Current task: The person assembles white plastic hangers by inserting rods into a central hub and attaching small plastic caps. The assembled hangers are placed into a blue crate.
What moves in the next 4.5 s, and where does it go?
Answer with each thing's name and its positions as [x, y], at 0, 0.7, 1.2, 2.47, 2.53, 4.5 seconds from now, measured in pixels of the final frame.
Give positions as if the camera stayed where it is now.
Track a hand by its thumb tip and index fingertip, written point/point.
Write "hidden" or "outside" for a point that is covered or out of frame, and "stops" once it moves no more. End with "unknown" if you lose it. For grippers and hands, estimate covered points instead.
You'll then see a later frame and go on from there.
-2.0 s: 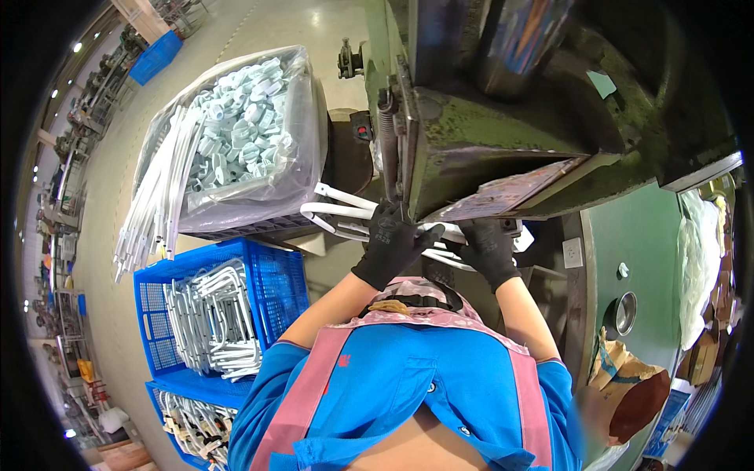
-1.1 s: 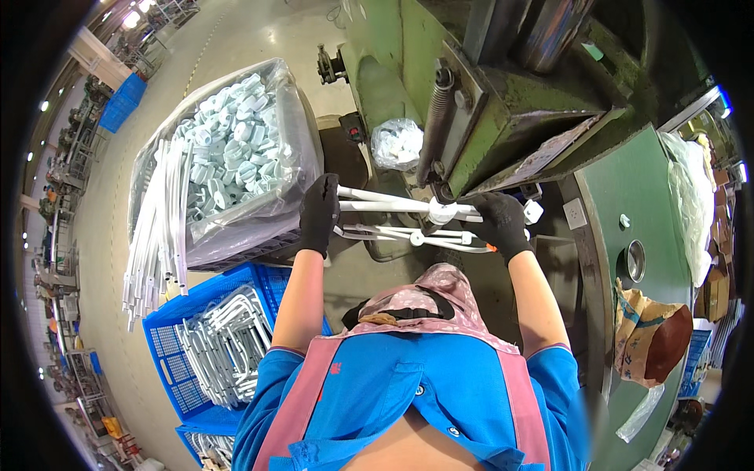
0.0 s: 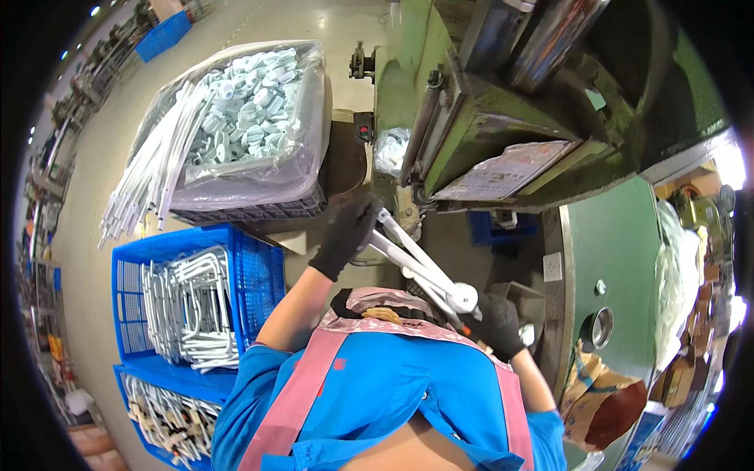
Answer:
white folding tube frame assembly: [434, 280] [456, 281] [454, 282] [457, 263] [458, 262] [470, 270]
long white tube: hidden hidden hidden [215, 166] [216, 163] [479, 249]
left hand: [378, 204]/[379, 208] [416, 214]/[407, 222] [407, 229]/[405, 221] [257, 238]/[260, 234] [275, 246]/[277, 242] [382, 276]/[391, 256]
right hand: [462, 315]/[471, 300] [483, 322]/[491, 308] [481, 315]/[489, 298] [488, 288]/[497, 278] [490, 286]/[497, 275] [558, 242]/[553, 234]

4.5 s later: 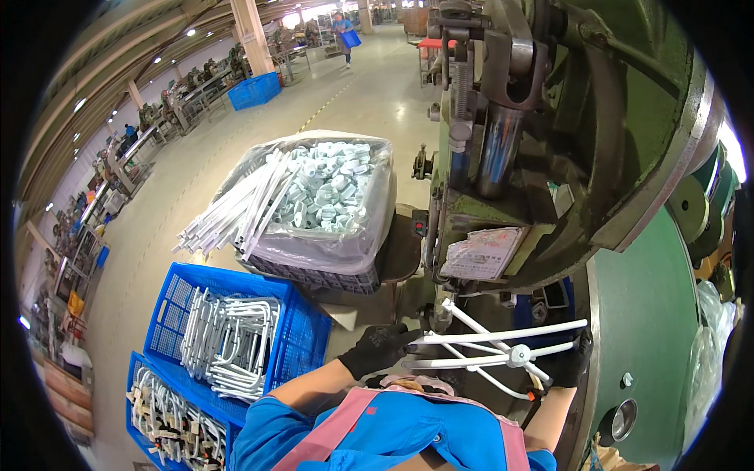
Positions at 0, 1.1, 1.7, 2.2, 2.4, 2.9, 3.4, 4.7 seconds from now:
long white tube: [501, 336] [479, 342] [505, 353] [520, 345] stops
left hand: [411, 349]/[422, 333] [388, 329]/[401, 317] [431, 347]/[446, 332] [437, 346]/[452, 330] [437, 343]/[453, 328] [441, 347]/[451, 327] [445, 344]/[456, 331] [446, 342]/[455, 328]
right hand: [580, 333]/[577, 325] [573, 350]/[572, 341] [581, 365]/[596, 342] [574, 370]/[588, 351] [549, 379]/[561, 364] [534, 369]/[544, 357] [530, 358]/[537, 349] [527, 359]/[530, 357]

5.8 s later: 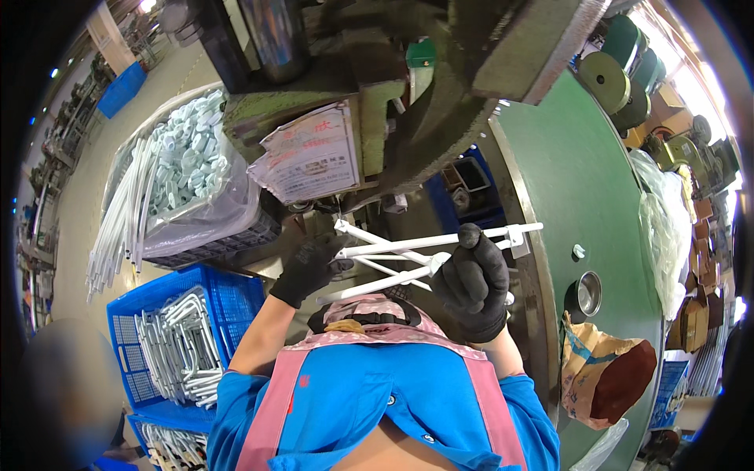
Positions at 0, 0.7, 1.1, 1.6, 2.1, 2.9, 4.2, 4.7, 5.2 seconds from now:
white folding tube frame assembly: [412, 271] [394, 270] [390, 274] [381, 291] [360, 295] [383, 284] outside outside outside
long white tube: [438, 240] [442, 227] [444, 235] [440, 270] [412, 272] [423, 277] outside hidden outside
left hand: [346, 264]/[349, 241] [341, 235]/[341, 217] [336, 230]/[340, 218] [346, 229]/[340, 220] [331, 224]/[339, 201] [329, 230]/[335, 206] outside unknown
right hand: [485, 243]/[468, 240] [389, 236]/[378, 218] [388, 235]/[379, 221] [386, 250]/[382, 230] [397, 323]/[422, 274] [436, 319]/[443, 287] [259, 403]/[238, 384] outside unknown

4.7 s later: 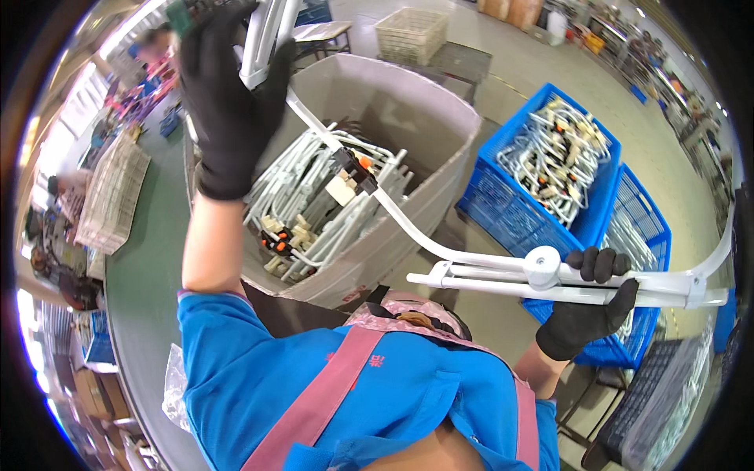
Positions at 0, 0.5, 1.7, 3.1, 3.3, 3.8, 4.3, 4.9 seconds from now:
white folding tube frame assembly: [471, 235] [378, 170] [322, 183] [340, 161] [340, 161] hidden hidden hidden
long white tube: [571, 293] [452, 159] [357, 202] hidden hidden hidden hidden hidden
white U-shaped tube with black and orange latch: hidden hidden hidden [573, 127] [573, 127] [561, 133] [557, 142] [578, 168]
left hand: [280, 35]/[255, 3] [254, 206]/[245, 180] [282, 231]/[272, 231] [551, 176]/[557, 171] [578, 197]/[579, 193] [567, 154]/[565, 151] [560, 165]/[554, 164] [616, 153]/[609, 155]
right hand: [635, 284]/[616, 272] [485, 93]/[468, 100] [379, 183]/[381, 191] [573, 316]/[573, 318] [577, 331]/[576, 336] [579, 313]/[575, 319] [595, 295]/[590, 301] [567, 317]/[567, 320]

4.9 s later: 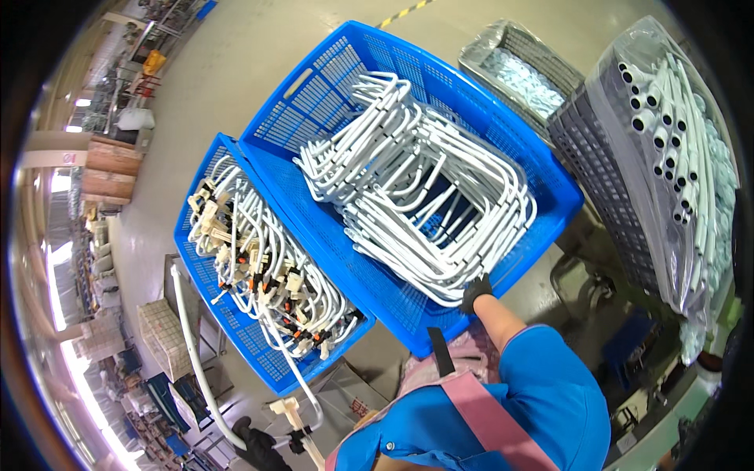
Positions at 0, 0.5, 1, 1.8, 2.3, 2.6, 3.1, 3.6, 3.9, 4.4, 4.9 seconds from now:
white U-shaped tube with black and orange latch: [277, 438] [321, 452] [300, 448] outside [621, 462] [638, 417] [646, 389] [655, 393] [651, 408] [648, 409] [654, 414]
white U-shaped tube with end brackets: [454, 297] [438, 313] [489, 453] [570, 455] [588, 439] [606, 423] [617, 399] [625, 403] [624, 413] stops
left hand: [238, 425]/[243, 419] [267, 453]/[271, 443] [289, 433]/[290, 424] outside [607, 433]/[616, 421] [711, 237]/[709, 232] [707, 193]/[702, 184] [696, 212]/[693, 202] [699, 211]/[694, 202] [729, 247]/[732, 233] [682, 389]/[692, 376]
right hand: [459, 307]/[465, 287] [438, 324]/[446, 317] [480, 456]/[484, 452] outside [586, 456]/[590, 455] [600, 444]/[607, 441] [610, 427]/[615, 424] [622, 426]/[628, 423] [623, 433]/[627, 430] stops

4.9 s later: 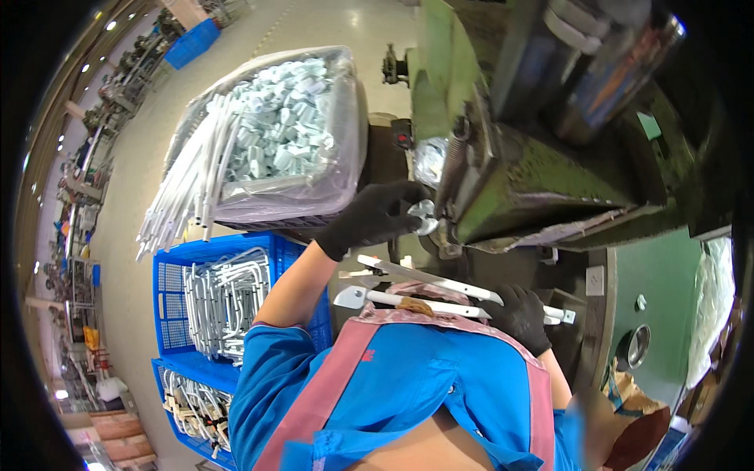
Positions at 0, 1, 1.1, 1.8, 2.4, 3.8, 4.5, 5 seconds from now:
white U-shaped tube with black and orange latch: [430, 279] [426, 254] [428, 253] [414, 237] [430, 239] [427, 256] [427, 239] [420, 266]
white U-shaped tube with end brackets: [448, 309] [449, 284] [449, 283] [446, 267] [455, 268] [461, 272] [437, 262] [474, 272]
round white plastic hub piece: [424, 215] [458, 248] [458, 248] [458, 248] [458, 248] hidden hidden hidden
left hand: [414, 221]/[419, 193] [372, 251]/[371, 242] [371, 248]/[369, 239] [375, 232]/[372, 225] [428, 230]/[430, 210] [451, 240]/[454, 220] [418, 242]/[432, 225] [402, 272]/[432, 244]
right hand: [488, 315]/[486, 307] [491, 283]/[487, 274] [491, 280]/[486, 268] [490, 270]/[487, 260] [500, 257]/[493, 244] [503, 266]/[488, 252] [460, 265]/[457, 261] [433, 283]/[439, 278]

